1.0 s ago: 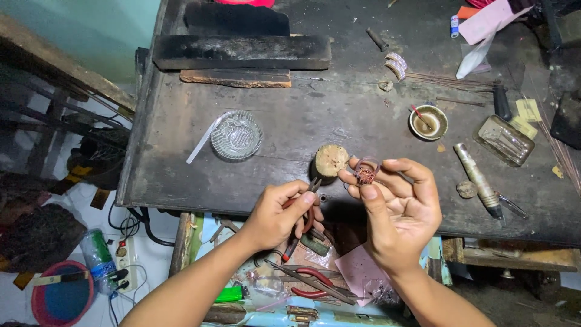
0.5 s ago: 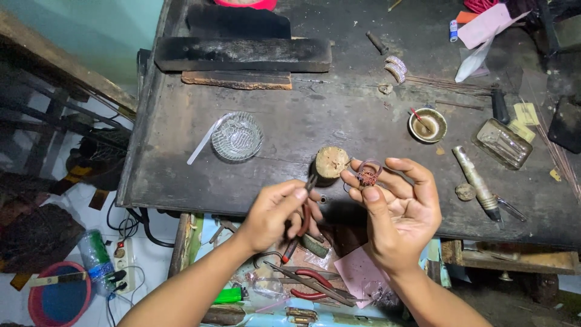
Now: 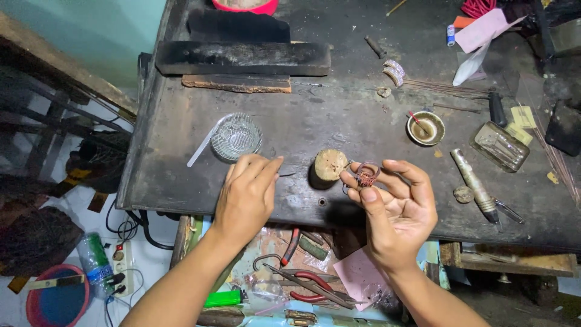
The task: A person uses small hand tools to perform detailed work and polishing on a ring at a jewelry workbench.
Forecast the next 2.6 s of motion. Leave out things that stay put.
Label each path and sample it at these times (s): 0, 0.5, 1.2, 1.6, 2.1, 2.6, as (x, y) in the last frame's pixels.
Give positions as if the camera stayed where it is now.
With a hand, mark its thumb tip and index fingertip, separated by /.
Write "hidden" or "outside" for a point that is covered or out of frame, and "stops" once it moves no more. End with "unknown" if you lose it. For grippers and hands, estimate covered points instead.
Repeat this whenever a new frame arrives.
ornate copper ring: (366, 175) (363, 177) (336, 183) (321, 205) (303, 232) (300, 229)
left hand: (275, 174)/(282, 160) (298, 210)/(297, 188) (291, 261)/(284, 187) (307, 285)/(302, 230) (319, 287)/(352, 289) (324, 287)/(354, 287)
right hand: (368, 188)/(386, 167) (364, 190)/(380, 166) (333, 198)/(336, 192) (312, 227)/(330, 182) (314, 248)/(327, 188) (308, 240)/(306, 221)

